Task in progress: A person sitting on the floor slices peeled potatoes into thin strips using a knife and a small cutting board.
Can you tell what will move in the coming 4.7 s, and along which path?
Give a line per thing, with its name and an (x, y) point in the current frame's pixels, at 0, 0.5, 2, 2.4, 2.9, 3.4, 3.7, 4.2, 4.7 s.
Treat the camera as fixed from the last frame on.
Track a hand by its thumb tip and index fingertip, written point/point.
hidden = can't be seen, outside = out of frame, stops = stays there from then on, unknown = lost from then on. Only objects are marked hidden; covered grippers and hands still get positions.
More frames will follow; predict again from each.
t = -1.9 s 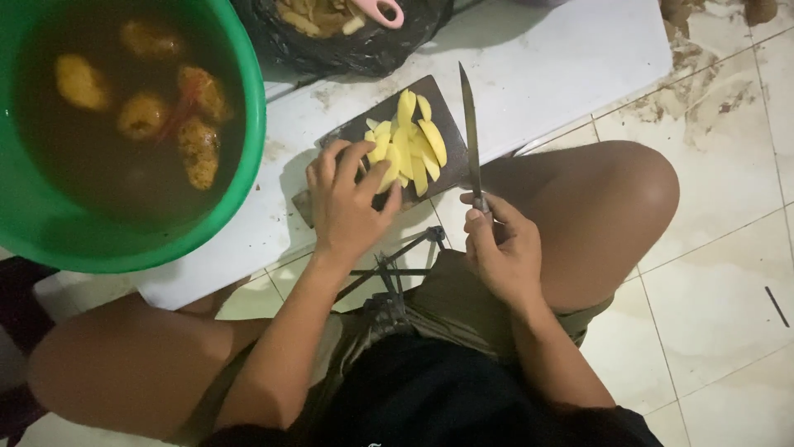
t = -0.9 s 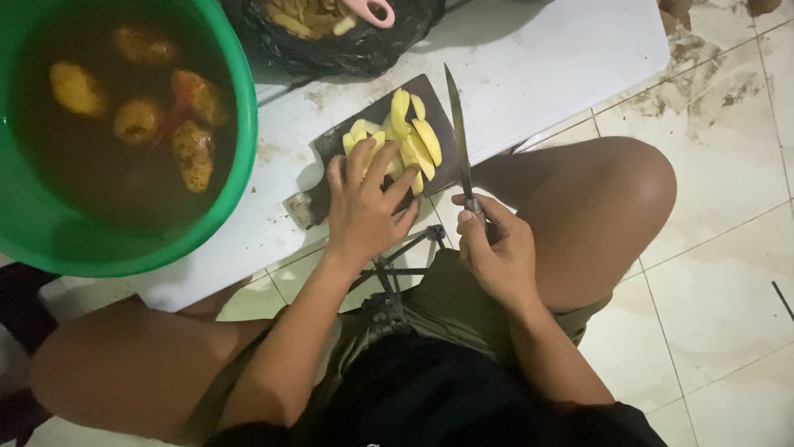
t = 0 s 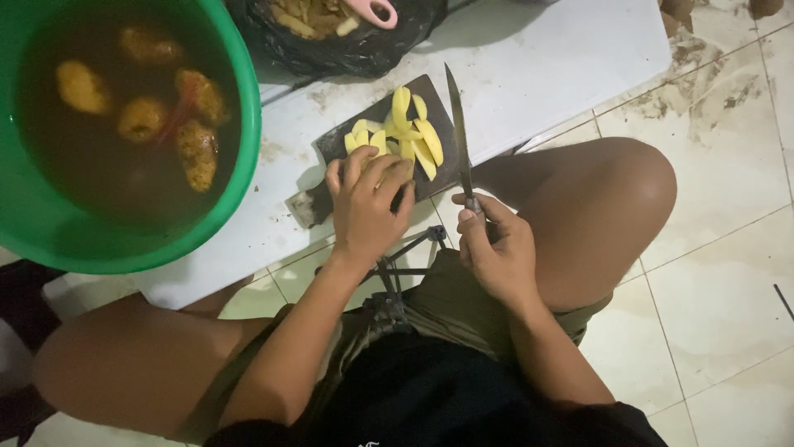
kitchen knife: (463, 149) (467, 148) (418, 178) (364, 212) (390, 207) (404, 199) (401, 199) (385, 205) (398, 197)
peeled potato chunk: (429, 142) (432, 139) (322, 152) (298, 165) (301, 164) (304, 164) (338, 167) (350, 168) (349, 175)
left hand: (407, 180)/(411, 165) (413, 171)/(434, 154) (325, 165)/(324, 143) (311, 173)/(301, 149) (313, 171)/(305, 144) (313, 170)/(305, 148) (351, 167)/(340, 160) (362, 173)/(358, 172) (358, 182)/(353, 169)
right hand: (466, 210)/(454, 205) (471, 210)/(457, 205) (434, 224)/(425, 225) (385, 250)/(386, 247) (402, 245)/(402, 243) (418, 241)/(416, 236) (415, 242)/(410, 238) (396, 245)/(395, 245) (405, 238)/(411, 224)

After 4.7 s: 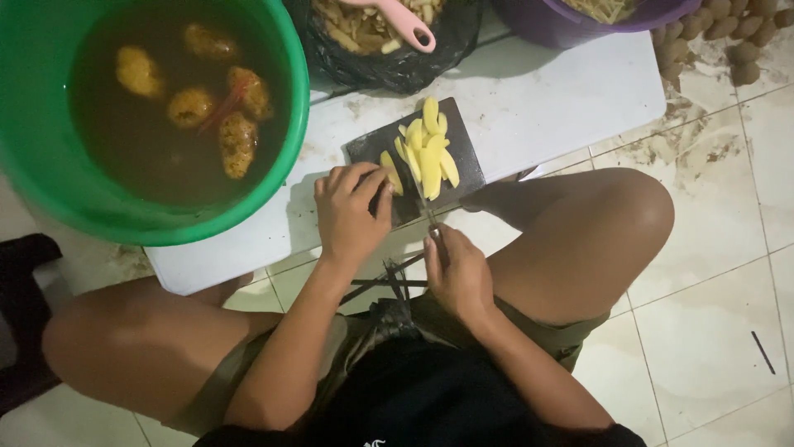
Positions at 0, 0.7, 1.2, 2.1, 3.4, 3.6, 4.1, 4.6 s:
kitchen knife: (424, 202) (443, 204) (450, 183) (410, 207) (407, 208) (406, 209) (401, 206) (401, 205)
peeled potato chunk: (391, 173) (393, 169) (393, 169) (398, 159) (397, 152) stops
left hand: (391, 183)/(387, 171) (470, 197)/(448, 164) (381, 196)/(380, 181) (383, 197)/(395, 176) stops
right hand: (429, 240)/(434, 229) (441, 237)/(449, 222) (460, 229)/(438, 229) (422, 248)/(425, 257) (421, 249)/(427, 262) (420, 251)/(428, 265) (414, 244)/(420, 258) (408, 234)/(416, 250)

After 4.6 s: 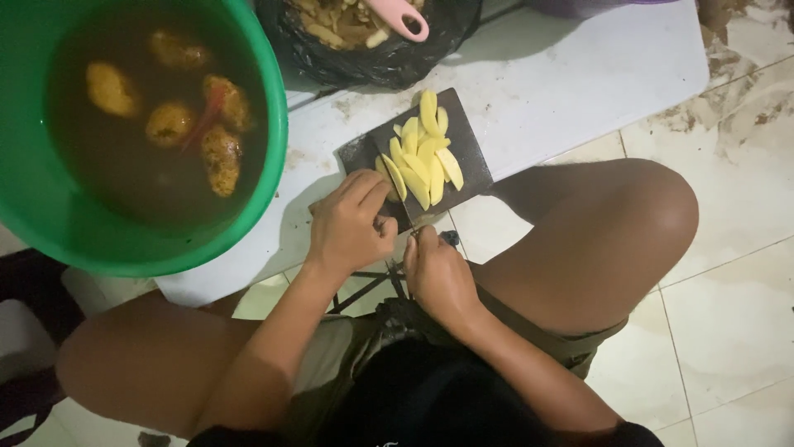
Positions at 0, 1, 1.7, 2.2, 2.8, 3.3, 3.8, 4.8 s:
right hand: (413, 239)/(422, 254) (424, 258)/(430, 271) (412, 255)/(422, 265) (409, 243)/(421, 256) (426, 264)/(437, 277) (428, 258)/(436, 270) (421, 259)/(430, 273) (420, 256)/(430, 268)

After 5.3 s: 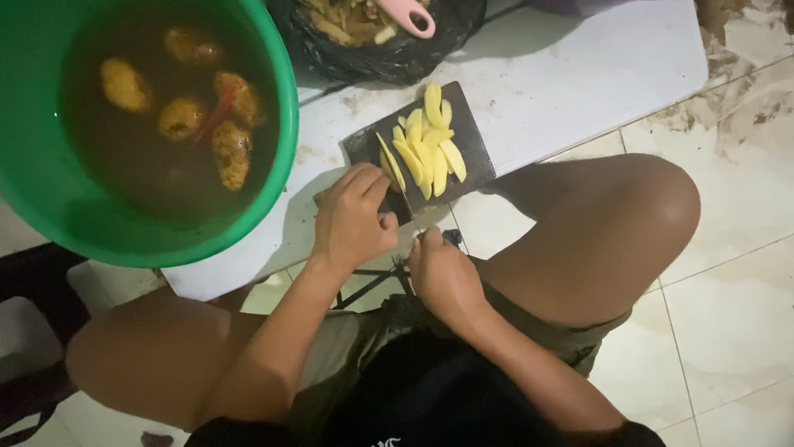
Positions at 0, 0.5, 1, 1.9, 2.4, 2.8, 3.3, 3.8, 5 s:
kitchen knife: (408, 202) (413, 207) (427, 209) (418, 210) (414, 207) (412, 202) (425, 221) (417, 213) (412, 203)
right hand: (417, 244)/(429, 253) (424, 249)/(435, 259) (442, 261)/(450, 268) (434, 256)/(445, 269) (431, 255)/(442, 265) (426, 245)/(438, 254) (445, 271)/(457, 281) (435, 259)/(444, 270) (428, 249)/(441, 255)

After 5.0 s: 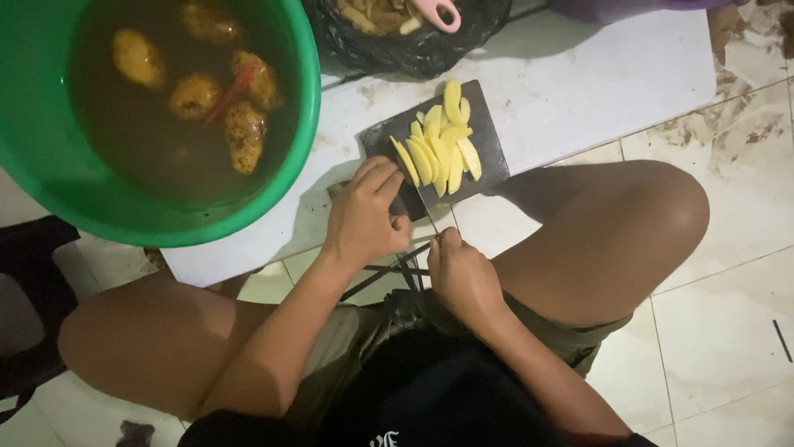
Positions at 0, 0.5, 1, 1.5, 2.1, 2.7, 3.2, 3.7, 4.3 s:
kitchen knife: (422, 201) (440, 234) (469, 190) (467, 187) (434, 209) (493, 212) (442, 106) (421, 108) (487, 99)
peeled potato chunk: (401, 166) (407, 168) (418, 169) (407, 164) (392, 172) (394, 170) hidden hidden (425, 191)
left hand: (388, 214)/(400, 173) (391, 216)/(404, 174) (418, 193)/(411, 169) (408, 177)/(400, 183) (380, 179)/(383, 192) (386, 176)/(381, 185) (473, 259)/(474, 250) (455, 230)/(467, 220) (415, 203)/(418, 205)
right hand: (436, 247)/(447, 254) (456, 285)/(467, 298) (480, 239)/(496, 228) (476, 235)/(493, 221) (449, 249)/(451, 244) (499, 250)/(494, 249) (480, 122)/(471, 125) (452, 127)/(460, 131) (511, 160)/(491, 190)

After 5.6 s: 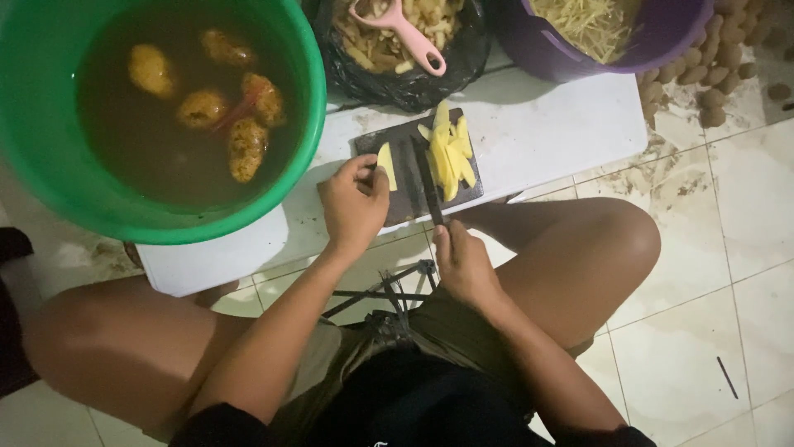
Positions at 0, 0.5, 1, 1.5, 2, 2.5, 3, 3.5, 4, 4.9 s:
kitchen knife: (429, 192) (414, 201) (413, 211) (411, 216) (414, 216) (414, 211) (410, 213) stops
peeled potato chunk: (386, 166) (395, 177) (394, 183) stops
left hand: (378, 171)/(376, 164) (389, 189)/(388, 179) (390, 190)/(395, 181) (386, 192)/(393, 184) (388, 188)/(393, 180) (384, 195)/(395, 185) (383, 194)/(394, 186) (383, 193)/(394, 185) stops
right hand: (444, 230)/(439, 245) (426, 238)/(426, 252) (428, 248)/(433, 259) (423, 252)/(432, 264) (426, 251)/(434, 266) (430, 252)/(435, 263) (425, 253)/(432, 266) stops

